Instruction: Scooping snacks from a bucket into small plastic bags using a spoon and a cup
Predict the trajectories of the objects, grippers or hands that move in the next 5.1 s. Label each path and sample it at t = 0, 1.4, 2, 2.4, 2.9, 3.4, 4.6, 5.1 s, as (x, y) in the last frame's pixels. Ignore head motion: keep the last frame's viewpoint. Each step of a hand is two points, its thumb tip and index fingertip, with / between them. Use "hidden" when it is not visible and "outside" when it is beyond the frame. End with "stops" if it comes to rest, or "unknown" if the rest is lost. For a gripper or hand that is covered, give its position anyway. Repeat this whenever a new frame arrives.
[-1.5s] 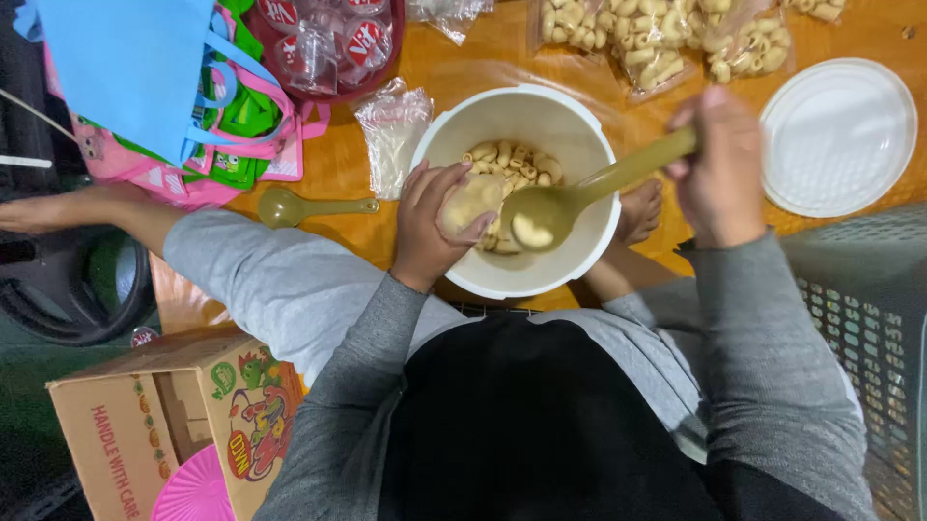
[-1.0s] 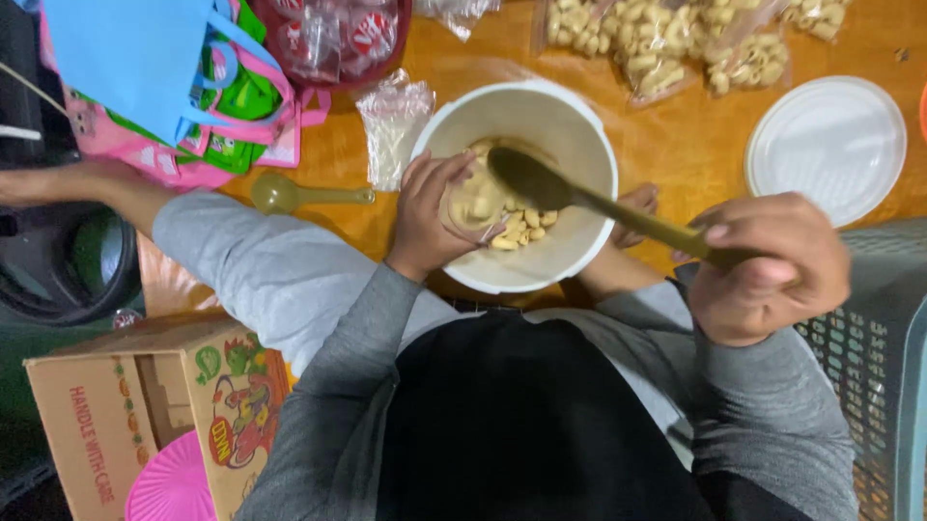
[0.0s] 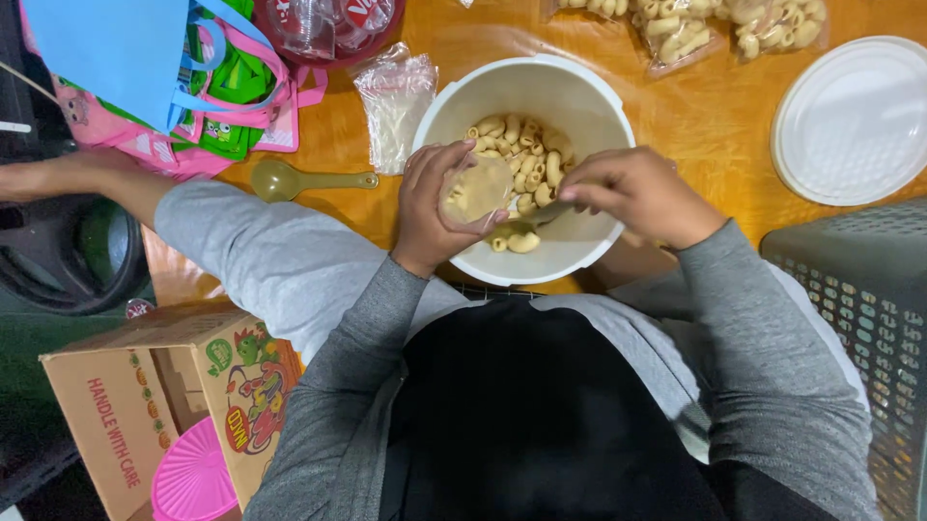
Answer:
long olive-green serving spoon: (550, 210) (551, 204) (519, 229) (562, 189) (505, 225) (548, 209) (559, 156) (583, 186)
small clear plastic snack bag: (475, 191) (463, 180) (467, 185) (467, 187) (466, 183) (466, 182) (503, 200) (547, 209)
white plastic bucket: (523, 169) (523, 169) (523, 169) (523, 169) (523, 169) (523, 169) (556, 182) (576, 181)
left hand: (508, 214)/(470, 141) (479, 181)/(460, 145) (499, 195)/(459, 140) (495, 194)/(453, 141) (493, 189)/(456, 141) (493, 184)/(458, 140) (530, 213)/(501, 156) (574, 225)/(550, 160)
right hand: (563, 193)/(556, 191) (566, 218)/(558, 211) (525, 229)/(517, 223) (594, 185)/(589, 175) (509, 234)/(508, 231) (589, 177)/(577, 182) (556, 180)/(555, 166) (571, 196)/(559, 183)

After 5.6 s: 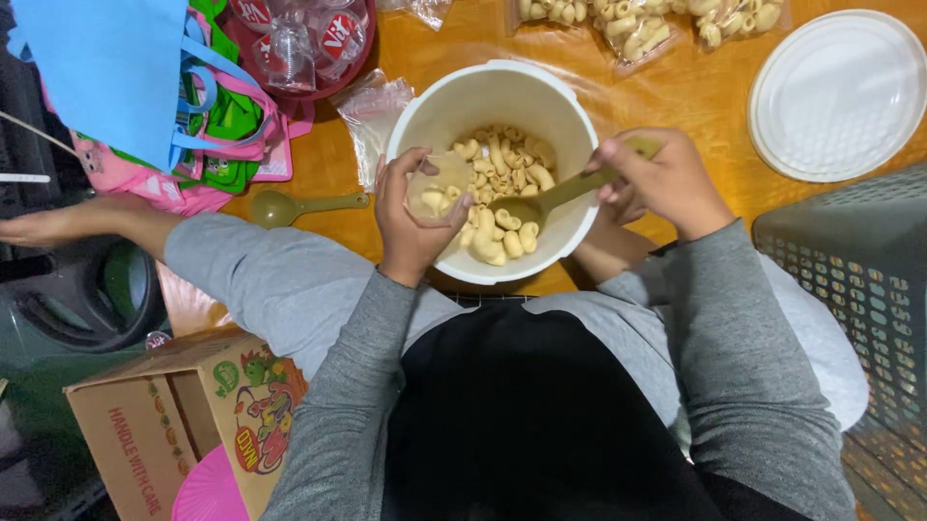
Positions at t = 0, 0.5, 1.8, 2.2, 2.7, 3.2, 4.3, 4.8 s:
long olive-green serving spoon: (562, 191) (595, 162) (574, 150) (505, 216) (543, 208) (602, 142) (482, 213) (523, 218)
small clear plastic snack bag: (439, 190) (458, 185) (450, 184) (452, 200) (443, 188) (450, 181) (427, 189) (428, 186)
left hand: (472, 197)/(428, 152) (482, 196)/(448, 156) (479, 194)/(437, 155) (486, 206)/(444, 161) (466, 187)/(431, 153) (483, 193)/(440, 141) (465, 189)/(415, 150) (475, 199)/(401, 155)
right hand: (603, 153)/(595, 163) (688, 86)/(659, 122) (625, 187)/(623, 172) (514, 223)/(521, 221) (587, 148)/(586, 163) (735, 104)/(690, 133) (492, 230)/(496, 227) (544, 198)/(544, 197)

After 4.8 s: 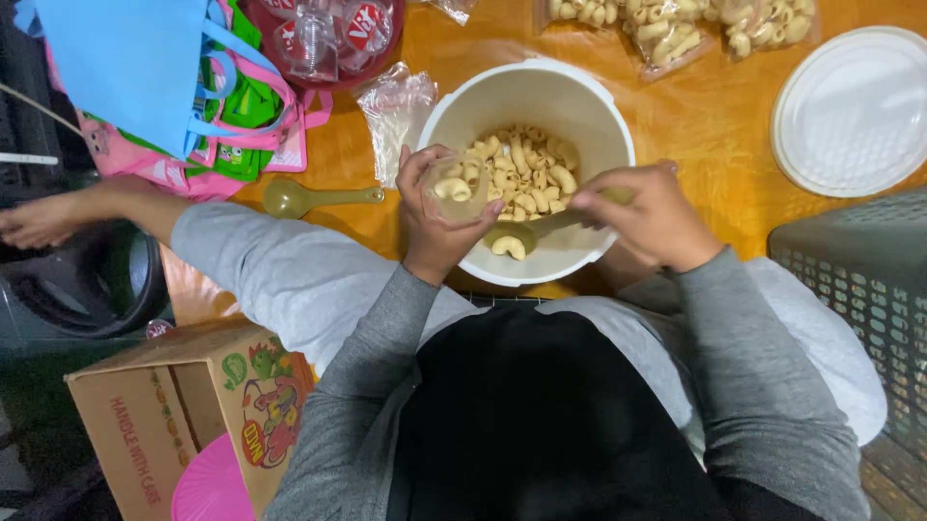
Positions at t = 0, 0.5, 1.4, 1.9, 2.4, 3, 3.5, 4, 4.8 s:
long olive-green serving spoon: (550, 223) (643, 137) (569, 201) (527, 236) (564, 206) (596, 223) (570, 191) (516, 218) (611, 167)
small clear plastic snack bag: (456, 188) (479, 187) (464, 195) (459, 192) (458, 182) (474, 187) (464, 188) (461, 184) (467, 178)
left hand: (503, 202)/(432, 155) (515, 208)/(465, 148) (478, 187)/(466, 170) (496, 202)/(438, 148) (490, 187)/(444, 148) (506, 207)/(456, 151) (476, 177)/(479, 166) (502, 196)/(442, 150) (504, 195)/(454, 151)
right hand: (573, 204)/(573, 203) (790, 172)/(744, 177) (577, 216)/(568, 206) (531, 236)/(540, 232) (631, 150)/(620, 150) (691, 298)/(665, 267) (594, 238)/(587, 218) (524, 214)/(522, 206) (712, 112)/(688, 126)

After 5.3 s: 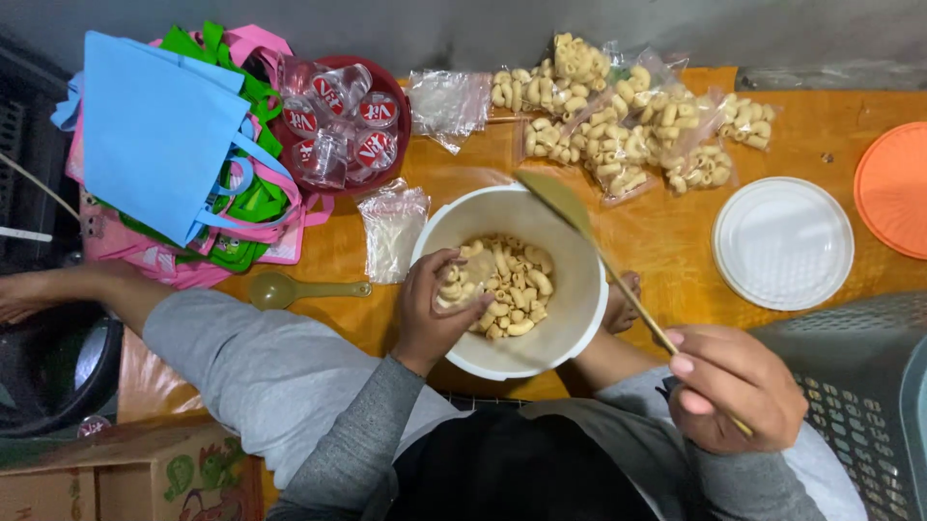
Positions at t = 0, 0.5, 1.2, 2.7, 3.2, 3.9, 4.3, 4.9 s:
long olive-green serving spoon: (616, 278) (527, 313) (516, 329) (599, 276) (601, 273) (505, 327) (545, 309) (573, 291)
left hand: (491, 298)/(456, 253) (475, 285)/(465, 271) (485, 286)/(469, 266) (485, 290)/(441, 238) (489, 288)/(459, 247) (493, 285)/(459, 245) (474, 274)/(468, 258) (496, 298)/(457, 247)
right hand: (688, 398)/(677, 358) (537, 328)/(530, 324) (512, 341)/(507, 338) (682, 242)/(673, 245) (665, 319)/(651, 310) (517, 332)/(514, 331) (599, 267)/(590, 270) (677, 346)/(654, 334)

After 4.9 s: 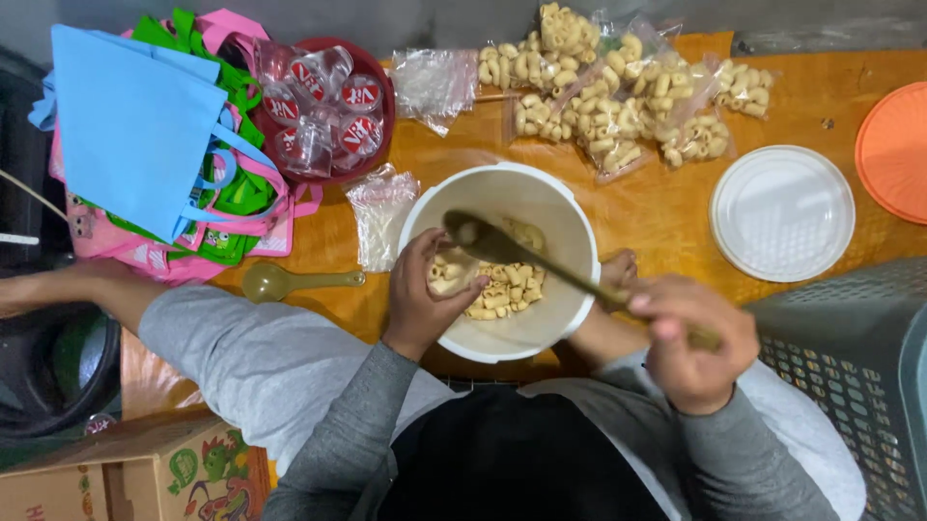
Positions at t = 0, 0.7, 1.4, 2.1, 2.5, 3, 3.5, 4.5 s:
long olive-green serving spoon: (558, 271) (475, 306) (564, 272) (558, 239) (501, 299) (499, 306) (549, 284) (542, 269)
left hand: (484, 280)/(442, 230) (456, 256)/(455, 244) (472, 279)/(423, 229) (460, 255)/(463, 241) (459, 256)/(463, 248) (482, 267)/(442, 224) (475, 262)/(439, 223) (462, 258)/(456, 238)
right hand: (663, 323)/(641, 311) (486, 308)/(480, 304) (638, 214)/(627, 232) (587, 270)/(586, 261) (505, 327)/(508, 326) (508, 314)/(502, 313) (607, 232)/(598, 249) (565, 290)/(551, 278)

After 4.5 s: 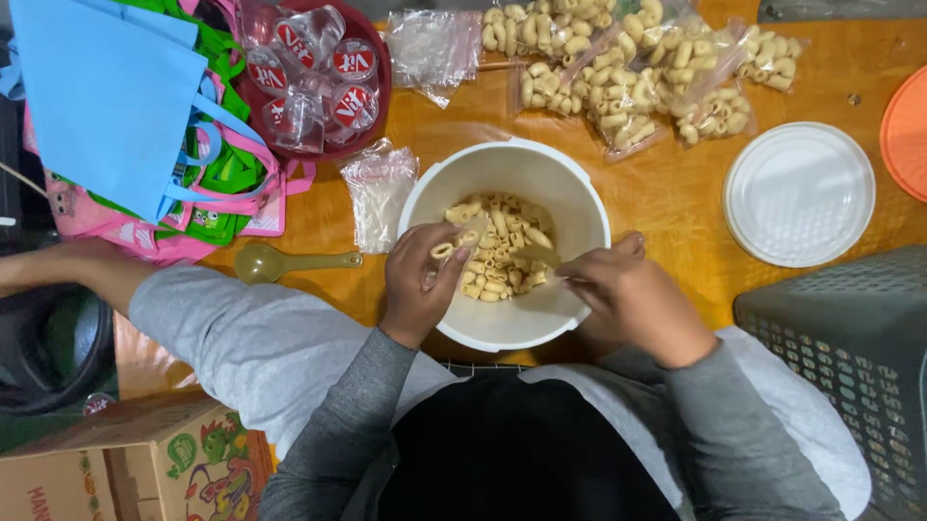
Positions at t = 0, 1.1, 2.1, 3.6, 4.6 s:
long olive-green serving spoon: (550, 265) (546, 278) (524, 267) (482, 225) (482, 225)
small clear plastic snack bag: (452, 249) (440, 248) (450, 246) (518, 259) (507, 276)
left hand: (465, 250)/(459, 229) (456, 256)/(409, 249) (483, 260)/(415, 215) (521, 293)/(515, 239) (522, 279)/(528, 243)
right hand: (574, 287)/(560, 274) (605, 238)/(589, 242) (607, 355)/(587, 333) (539, 229)/(531, 224) (527, 245)/(514, 239)

